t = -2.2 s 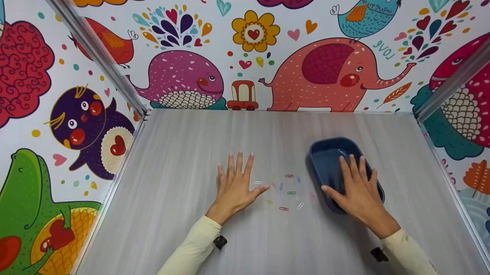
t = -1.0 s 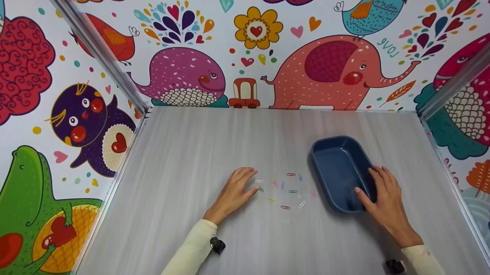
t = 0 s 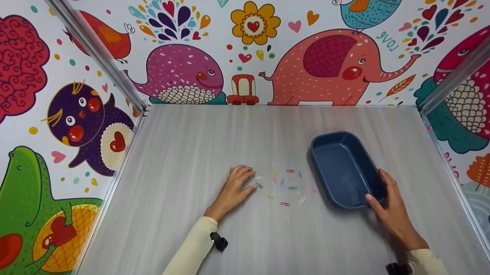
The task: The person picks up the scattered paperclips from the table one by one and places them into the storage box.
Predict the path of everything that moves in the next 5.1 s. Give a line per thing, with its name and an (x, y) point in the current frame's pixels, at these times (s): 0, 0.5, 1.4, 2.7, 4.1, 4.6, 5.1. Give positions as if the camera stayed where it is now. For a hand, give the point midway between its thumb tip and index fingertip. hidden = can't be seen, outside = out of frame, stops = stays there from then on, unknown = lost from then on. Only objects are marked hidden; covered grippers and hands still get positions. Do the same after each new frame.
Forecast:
white paperclip: (260, 178) (260, 178) (260, 178) (258, 177) (266, 173) (273, 174) (281, 174)
left hand: (256, 183) (256, 185) (257, 183) (255, 182) (263, 179) (270, 179) (276, 179)

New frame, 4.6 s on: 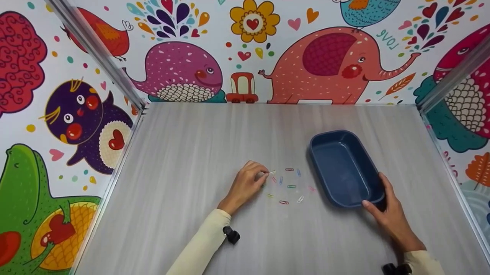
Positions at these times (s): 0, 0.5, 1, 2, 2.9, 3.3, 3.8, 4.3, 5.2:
white paperclip: (272, 173) (280, 172) (289, 170) (314, 175) (337, 184) (342, 184) (343, 185) (343, 185) (348, 193)
left hand: (268, 177) (275, 177) (285, 176) (309, 178) (332, 185) (336, 185) (338, 184) (338, 184) (358, 202)

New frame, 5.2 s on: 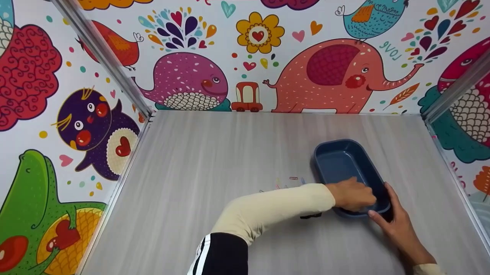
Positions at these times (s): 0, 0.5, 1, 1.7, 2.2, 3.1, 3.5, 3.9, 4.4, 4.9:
left hand: (363, 212) (357, 206) (358, 195) (333, 186) (310, 178) (293, 179) stops

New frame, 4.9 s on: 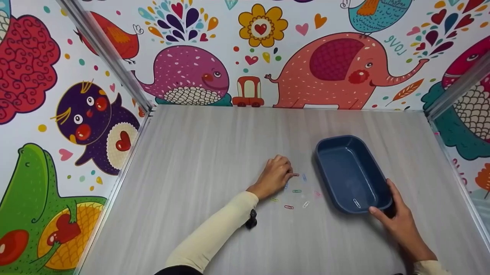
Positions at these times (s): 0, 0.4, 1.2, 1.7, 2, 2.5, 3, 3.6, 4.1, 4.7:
red paperclip: (295, 174) (295, 173) (307, 167) (323, 167) (330, 168) (337, 173) (342, 178) hidden hidden hidden
left hand: (293, 177) (294, 175) (305, 170) (320, 170) (327, 170) (333, 175) (338, 179) (344, 184) (348, 189) (350, 192)

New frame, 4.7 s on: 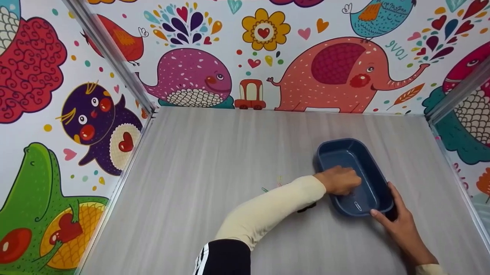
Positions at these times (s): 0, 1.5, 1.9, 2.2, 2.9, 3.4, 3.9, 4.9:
left hand: (351, 195) (339, 175) (329, 174) (319, 176) (298, 174) (284, 174) (281, 176) (279, 180)

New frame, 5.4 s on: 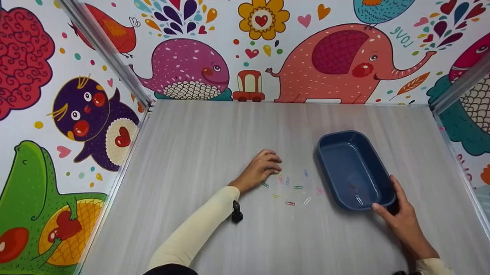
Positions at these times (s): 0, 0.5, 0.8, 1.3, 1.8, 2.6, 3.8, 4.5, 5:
yellow paperclip: (279, 173) (280, 173) (280, 173) (280, 171) (282, 167) (290, 166) (310, 163) (322, 164) (333, 166)
left hand: (280, 174) (279, 175) (279, 174) (278, 173) (279, 170) (286, 172) (306, 168) (318, 168) (329, 168)

